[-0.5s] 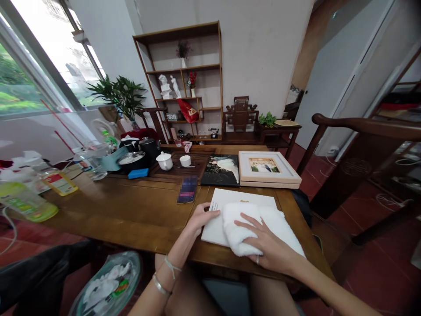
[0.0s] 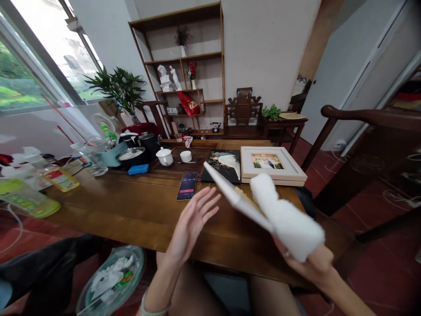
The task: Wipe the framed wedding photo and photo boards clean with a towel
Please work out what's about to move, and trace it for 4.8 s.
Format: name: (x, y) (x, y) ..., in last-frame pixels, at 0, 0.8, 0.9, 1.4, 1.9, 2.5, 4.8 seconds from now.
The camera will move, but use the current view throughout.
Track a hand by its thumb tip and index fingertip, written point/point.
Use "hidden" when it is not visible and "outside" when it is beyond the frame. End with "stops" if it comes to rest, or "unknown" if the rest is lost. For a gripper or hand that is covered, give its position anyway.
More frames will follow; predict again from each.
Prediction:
white towel: (276, 221) (305, 205) (299, 205) (281, 232) stops
white wedding photo board: (240, 216) (234, 209) (220, 196) (217, 168) (214, 152) (217, 152) (220, 166)
left hand: (199, 200)/(209, 189) (208, 226)/(207, 211) (198, 218)/(196, 204) (210, 181)/(205, 172) (216, 178)/(215, 178) (214, 169)/(213, 170) unknown

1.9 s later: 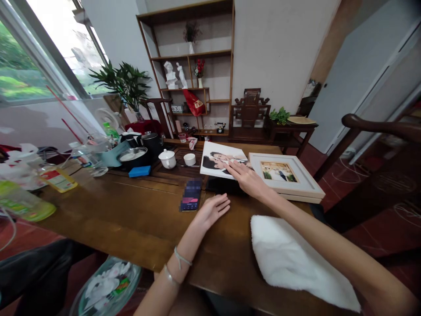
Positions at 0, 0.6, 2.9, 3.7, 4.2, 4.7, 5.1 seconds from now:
white towel: (297, 262) (297, 262) (297, 262) (297, 262) (293, 261) (310, 263) (314, 288)
white wedding photo board: (224, 161) (225, 159) (228, 173) stops
dark wedding photo board: (225, 183) (226, 179) hidden (203, 250) (206, 241) (212, 243) (221, 246)
left hand: (225, 191)/(223, 190) (222, 178)/(220, 179) unknown
right hand: (244, 176)/(224, 163) (242, 171)/(223, 159) (237, 190)/(234, 180) (266, 193)/(262, 175) (295, 268)/(278, 231) (328, 274)/(317, 239) (321, 266)/(311, 262)

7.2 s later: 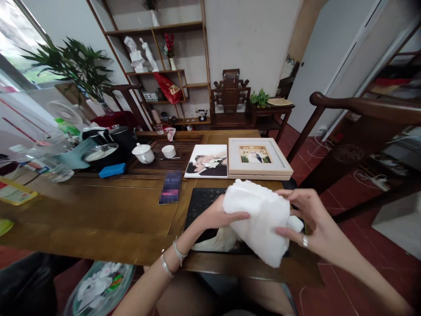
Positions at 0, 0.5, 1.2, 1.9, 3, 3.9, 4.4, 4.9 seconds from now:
white towel: (260, 219) (261, 234) (262, 215) hidden (267, 205) (251, 226) (262, 217) (266, 201)
left hand: (251, 216)/(252, 200) (243, 230)/(239, 233) (243, 208)/(245, 202) (216, 203)/(217, 194) (204, 211)/(208, 198) (211, 211)/(211, 196) stops
right hand: (279, 227)/(286, 199) (288, 230)/(297, 232) (286, 251)/(286, 240) unknown

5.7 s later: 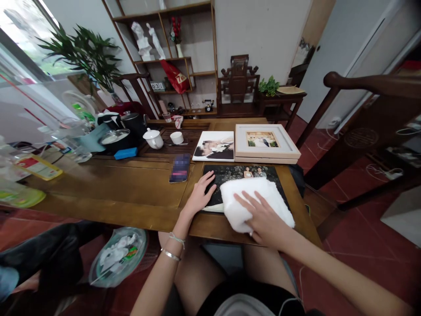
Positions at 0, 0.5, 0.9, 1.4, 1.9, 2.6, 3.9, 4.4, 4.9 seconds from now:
white towel: (255, 204) (264, 191) (269, 180) (262, 190) (250, 206) (257, 185) (243, 183) (239, 172) (251, 211)
right hand: (253, 226)/(241, 218) (260, 210)/(252, 206) (266, 194)/(255, 188) (261, 209)/(250, 205) (258, 227)/(244, 224) (254, 202)/(242, 195) (234, 193)/(229, 189) (230, 176)/(228, 173) (259, 232)/(247, 229)

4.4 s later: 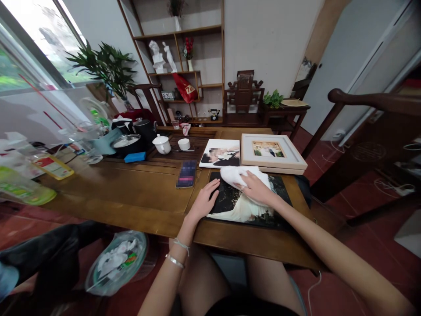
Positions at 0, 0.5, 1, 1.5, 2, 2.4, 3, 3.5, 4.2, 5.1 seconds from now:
white towel: (246, 180) (258, 220) (271, 197) (274, 183) (261, 190) (254, 213) (249, 216) (247, 202) (232, 180) (255, 194)
right hand: (238, 184)/(235, 180) (267, 243)/(254, 239) (272, 217)/(259, 211) (272, 197)/(263, 190) (266, 208)/(254, 203) (254, 237)/(242, 232) (238, 234)/(232, 224) (229, 219)/(225, 210) (221, 178)/(219, 178) (255, 212)/(241, 205)

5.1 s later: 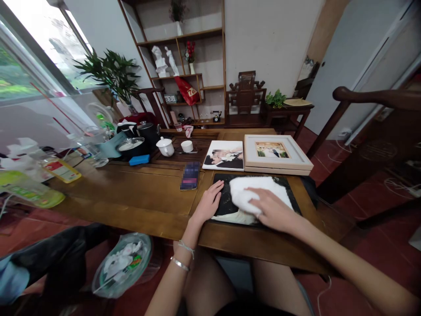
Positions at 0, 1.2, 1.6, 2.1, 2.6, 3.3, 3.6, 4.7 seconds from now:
white towel: (259, 196) (278, 213) (270, 194) (279, 190) (258, 219) (248, 225) (265, 194) (238, 179)
right hand: (260, 214)/(245, 207) (280, 236)/(268, 232) (263, 213)/(253, 204) (274, 204)/(265, 197) (266, 245)/(252, 241) (232, 246)/(228, 239) (255, 209)/(246, 200) (229, 184)/(227, 180)

